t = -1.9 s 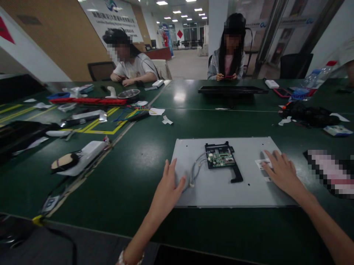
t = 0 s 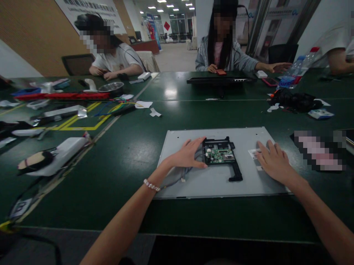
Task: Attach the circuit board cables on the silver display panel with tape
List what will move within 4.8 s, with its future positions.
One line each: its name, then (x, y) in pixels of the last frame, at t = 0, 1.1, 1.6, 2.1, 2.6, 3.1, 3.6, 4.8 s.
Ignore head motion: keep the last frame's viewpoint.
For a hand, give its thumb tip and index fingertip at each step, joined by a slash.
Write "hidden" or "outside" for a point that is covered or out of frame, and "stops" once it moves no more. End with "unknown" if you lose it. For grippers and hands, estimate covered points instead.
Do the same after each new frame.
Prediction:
short white tape piece: (153, 114) (153, 114) (155, 115) (157, 116) (158, 117) hidden hidden (226, 136)
left hand: (206, 167)/(208, 137) (204, 167)/(204, 136) (162, 118)/(157, 110) (157, 116)/(159, 117) (157, 117)/(161, 116) (206, 133)/(212, 128) (228, 151)/(231, 147) (221, 138)/(227, 134)
right hand: (257, 154)/(258, 144) (223, 164)/(219, 142) (222, 163)/(219, 140) (222, 162)/(218, 140) (222, 162)/(219, 139) (231, 153)/(227, 138) (235, 150)/(230, 151) (237, 145)/(231, 140)

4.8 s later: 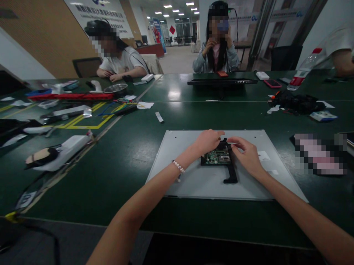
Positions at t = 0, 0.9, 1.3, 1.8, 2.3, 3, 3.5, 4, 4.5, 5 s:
long white tape strip: (159, 117) (159, 117) (156, 116) (158, 118) (204, 120) (205, 158) (189, 160) (187, 169) stops
left hand: (218, 139)/(224, 135) (205, 127)/(210, 124) (165, 124)/(168, 120) (159, 123)/(164, 121) (190, 119)/(193, 119) (195, 152)/(199, 153) (186, 153)/(188, 154) (187, 161)/(185, 161) (186, 163)/(185, 163) (187, 165)/(185, 163)
right hand: (233, 147)/(227, 141) (233, 147)/(228, 141) (232, 148)/(228, 142) (232, 148)/(228, 142) (232, 148)/(229, 137) (221, 164)/(213, 162) (201, 168)/(193, 170) (195, 176)/(190, 176) (192, 183)/(184, 178) (193, 183)/(188, 181)

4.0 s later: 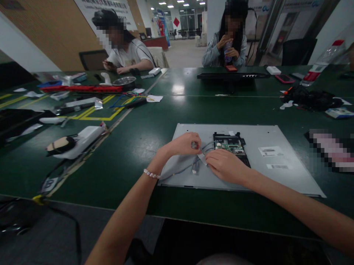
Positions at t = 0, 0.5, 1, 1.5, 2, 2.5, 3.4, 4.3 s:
silver display panel: (233, 157) (233, 157) (233, 157) (233, 157) (233, 157) (233, 157) (233, 157) (209, 149)
green circuit board in black bracket: (229, 146) (229, 146) (229, 146) (229, 146) (229, 146) (229, 146) (229, 146) (206, 141)
long white tape strip: (202, 158) (202, 156) (203, 157) (203, 158) (202, 158) (201, 158) (145, 130) (145, 130)
left hand: (200, 151)/(198, 151) (200, 154)/(198, 153) (201, 155)/(198, 153) (202, 156)/(197, 152) (198, 151)/(196, 150) (195, 151)/(195, 151) (195, 132)/(192, 138) (190, 128)/(190, 132)
right hand: (210, 165)/(204, 166) (207, 173)/(198, 168) (208, 173)/(203, 170) (208, 174)/(205, 173) (206, 174)/(202, 171) (205, 175)/(201, 171) (254, 162)/(247, 142) (230, 157)/(226, 142)

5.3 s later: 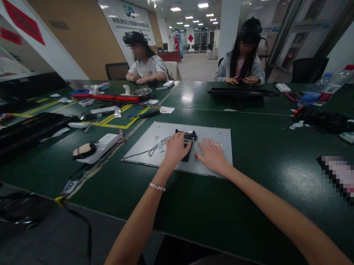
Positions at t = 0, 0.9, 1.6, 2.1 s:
green circuit board in black bracket: (186, 141) (177, 132) (177, 131) (174, 132)
left hand: (191, 143)/(188, 135) (185, 135)/(179, 127) (177, 124)/(179, 113) (160, 133)/(159, 131)

